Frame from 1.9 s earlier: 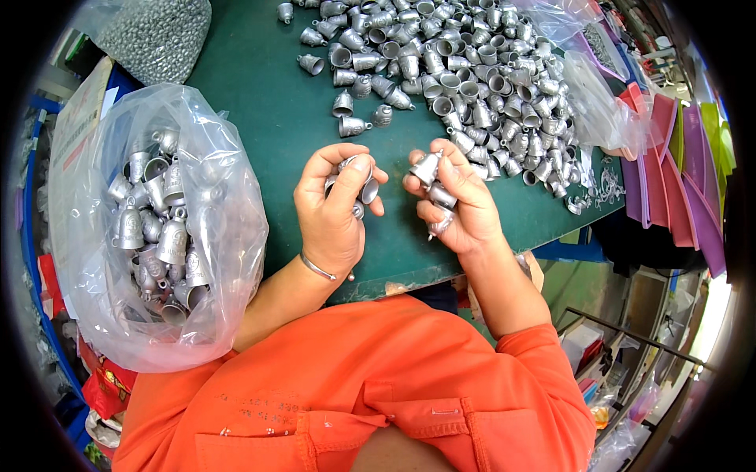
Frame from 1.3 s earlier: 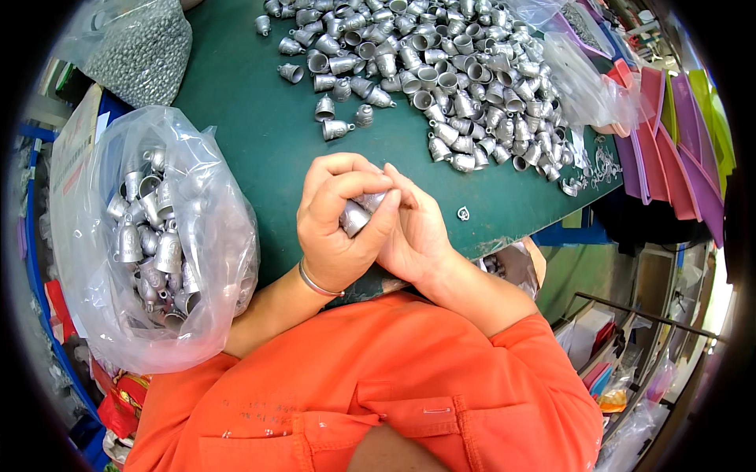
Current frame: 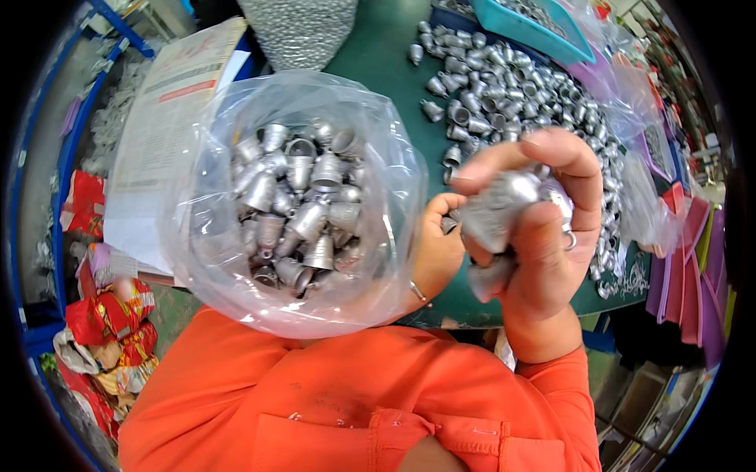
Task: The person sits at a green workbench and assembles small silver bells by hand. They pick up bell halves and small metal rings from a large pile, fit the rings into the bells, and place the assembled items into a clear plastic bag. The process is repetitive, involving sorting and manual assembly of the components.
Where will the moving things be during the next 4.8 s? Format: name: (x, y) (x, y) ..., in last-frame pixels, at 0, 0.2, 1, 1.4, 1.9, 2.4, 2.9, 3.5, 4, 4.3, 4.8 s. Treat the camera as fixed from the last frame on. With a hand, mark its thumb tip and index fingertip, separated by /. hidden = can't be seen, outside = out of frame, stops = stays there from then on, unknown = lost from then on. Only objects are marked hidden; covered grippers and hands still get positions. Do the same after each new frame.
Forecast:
bunch of silver bells: (514, 218) (490, 191) (543, 300) (527, 339) hidden hidden hidden hidden hidden hidden hidden
small metal ring: (523, 283) (523, 283) (523, 283) (523, 283) (522, 280) (544, 279) (563, 278) stops
silver bell: hidden hidden (539, 242) (539, 242) (539, 242) (539, 242) (536, 261) (508, 277) (497, 238) (489, 228) (466, 241)
silver bell: (522, 224) (522, 224) (522, 224) (522, 224) (522, 224) (522, 224) (522, 224) (522, 224) (477, 182) (514, 210) (510, 226)
left hand: (477, 212)/(473, 210) (466, 207)/(461, 204) (488, 240)/(493, 235) (475, 229)/(484, 227) (477, 233)/(484, 229) (476, 234)/(483, 233) (478, 236)/(484, 235) (497, 291)/(510, 257) (501, 253)/(492, 225) (496, 247)/(484, 218) (495, 251)/(490, 222)
right hand: (547, 223)/(513, 129) (503, 106)/(448, 77) (574, 289)/(565, 264) (551, 343)/(550, 338) (520, 287)/(527, 281) (542, 254)/(550, 241) (520, 272)/(534, 254) (528, 247)/(498, 263) (486, 191)/(488, 175) (532, 219)/(527, 200) (534, 215)/(513, 215)

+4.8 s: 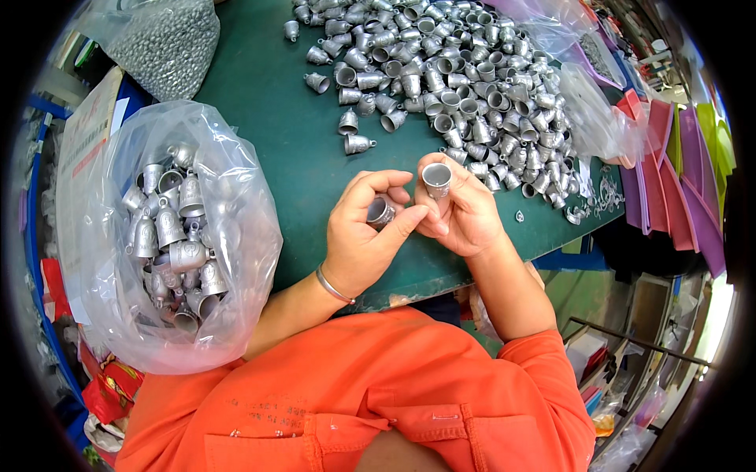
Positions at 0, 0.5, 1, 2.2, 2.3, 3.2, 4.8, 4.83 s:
silver bell: (437, 178) (403, 199) (402, 187) hidden hidden hidden hidden hidden
silver bell: hidden hidden hidden (421, 171) (421, 174) (445, 209) hidden hidden
silver bell: hidden hidden hidden hidden hidden hidden (489, 159) (517, 138)
left hand: (419, 213)/(404, 181) (419, 213)/(399, 185) (414, 202)/(397, 173) (344, 169)/(371, 185) (346, 170)/(368, 185) (418, 217)/(417, 205) (398, 205)/(404, 195) (398, 205)/(404, 195)
right hand: (454, 160)/(427, 167) (373, 148)/(368, 127) (397, 179)/(388, 161) (428, 191)/(435, 166) (428, 187)/(430, 166) (428, 221)/(460, 168) (491, 178)/(504, 168) (523, 159)/(534, 153)

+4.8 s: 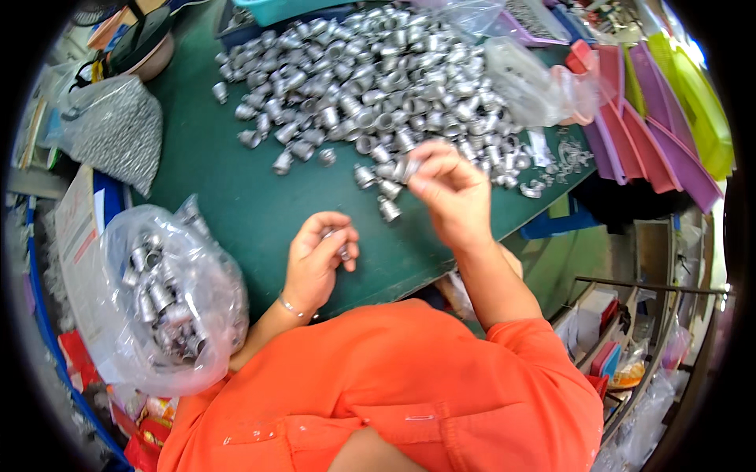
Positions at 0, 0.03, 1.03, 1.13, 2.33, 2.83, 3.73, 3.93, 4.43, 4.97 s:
silver bell: (405, 171) (430, 143) hidden hidden hidden hidden hidden hidden hidden hidden
silver bell: (389, 209) (389, 209) (389, 216) (384, 219) (365, 185) (369, 207) hidden hidden hidden hidden
silver bell: hidden hidden (302, 149) (302, 149) (302, 149) (302, 149) (302, 147) (339, 165) (362, 175) (319, 221)
left hand: (340, 231)/(345, 220) (340, 231)/(344, 220) (343, 230)/(346, 218) (344, 230)/(347, 218) (331, 229)/(326, 227) (357, 241)/(345, 218) (329, 223)/(306, 206) (324, 223)/(303, 208) (325, 223)/(305, 203) (326, 221)/(312, 203)
right hand: (413, 187)/(421, 176) (442, 161)/(450, 152) (388, 225)/(386, 198) (396, 219)/(385, 200) (377, 187)/(363, 168) (376, 185)/(364, 216) (310, 154)/(301, 144) (340, 175)/(332, 159) (370, 172)/(344, 169) (306, 165)/(285, 150)

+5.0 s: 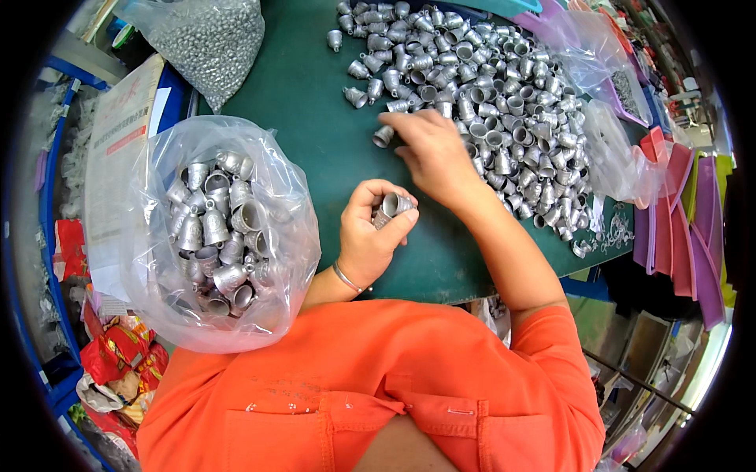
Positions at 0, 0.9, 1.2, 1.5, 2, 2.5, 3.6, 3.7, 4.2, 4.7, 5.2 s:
silver bell: (384, 136) (417, 192) (410, 195) (415, 199) (408, 191) (405, 202) (393, 203) (392, 203) (393, 205) (447, 238) hidden
silver bell: hidden (407, 131) (406, 131) (418, 143) (441, 168) (439, 190) (446, 178) (453, 180) (511, 217) (453, 279) hidden
left hand: (410, 210)/(403, 187) (419, 209)/(413, 188) (406, 204)/(407, 191) (407, 210)/(411, 188) (396, 204)/(399, 177) (409, 208)/(409, 187) (391, 203)/(393, 189) (389, 203)/(390, 188) (393, 207)/(391, 190) (423, 258)/(431, 234) (402, 226)/(412, 209)
right hand: (405, 147)/(392, 125) (427, 171)/(421, 196) (414, 149)/(422, 144) (420, 154)/(414, 144) (448, 174)/(445, 146) (453, 166)/(437, 183) (464, 180)/(452, 158) (471, 174)/(451, 163) (516, 176)/(500, 188) (468, 234)/(438, 230) (518, 307)/(519, 298)

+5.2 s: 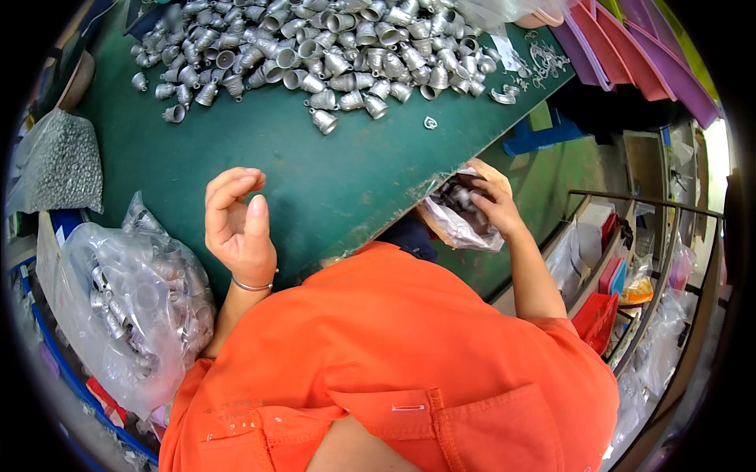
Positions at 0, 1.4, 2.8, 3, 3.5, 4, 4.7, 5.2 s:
silver bell: (324, 120) (315, 159) hidden hidden hidden hidden hidden hidden
silver bell: hidden hidden hidden hidden (353, 138) (335, 148) (273, 182) (250, 195)
left hand: (256, 198)/(251, 177) (285, 181)/(291, 169) (284, 184)/(221, 140) (287, 185)/(233, 138) (273, 186)/(224, 154) (299, 194)/(263, 160) (263, 183)/(262, 165) (268, 185)/(257, 167)
right hand: (480, 192)/(479, 182) (322, 128)/(310, 154) (273, 177)/(241, 157) (323, 168)/(294, 158) (353, 152)/(355, 130) (345, 137)/(329, 121) (375, 128)/(363, 115) (350, 155)/(342, 129)

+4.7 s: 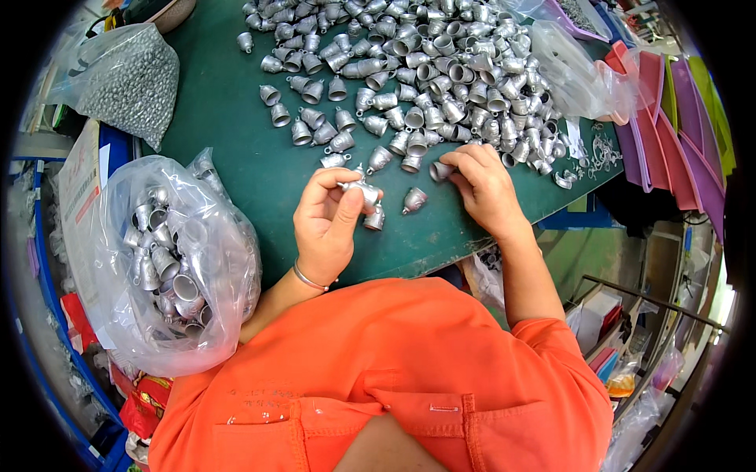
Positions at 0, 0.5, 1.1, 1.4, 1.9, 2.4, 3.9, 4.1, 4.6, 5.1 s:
silver bell: (364, 195) (336, 199) (355, 217) (349, 215) (340, 213) (354, 222) hidden hidden hidden hidden
silver bell: (442, 171) (441, 184) (380, 205) (338, 190) (357, 208) (369, 221) hidden hidden hidden hidden
silver bell: (413, 201) (413, 201) (412, 198) (412, 197) (414, 194) (391, 213) (366, 206) (366, 203) (361, 198) (335, 181)
silver bell: hidden hidden hidden hidden hidden hidden (392, 177) (390, 181) (408, 142) hidden
left hand: (356, 193)/(357, 176) (357, 196)/(351, 175) (387, 211)/(381, 179) (330, 181)/(340, 173) (373, 204)/(365, 192) (393, 223)/(387, 196) (385, 204)/(389, 190) (384, 204)/(387, 185) (387, 193)/(386, 180) (344, 171)/(347, 166)
right hand: (456, 176)/(452, 161) (436, 195)/(437, 170) (418, 187)/(406, 207) (409, 197)/(423, 191) (428, 187)/(415, 176) (414, 187)/(410, 193) (393, 192)/(405, 164) (394, 194)/(402, 170) (423, 154)/(383, 137) (396, 106)/(375, 97)

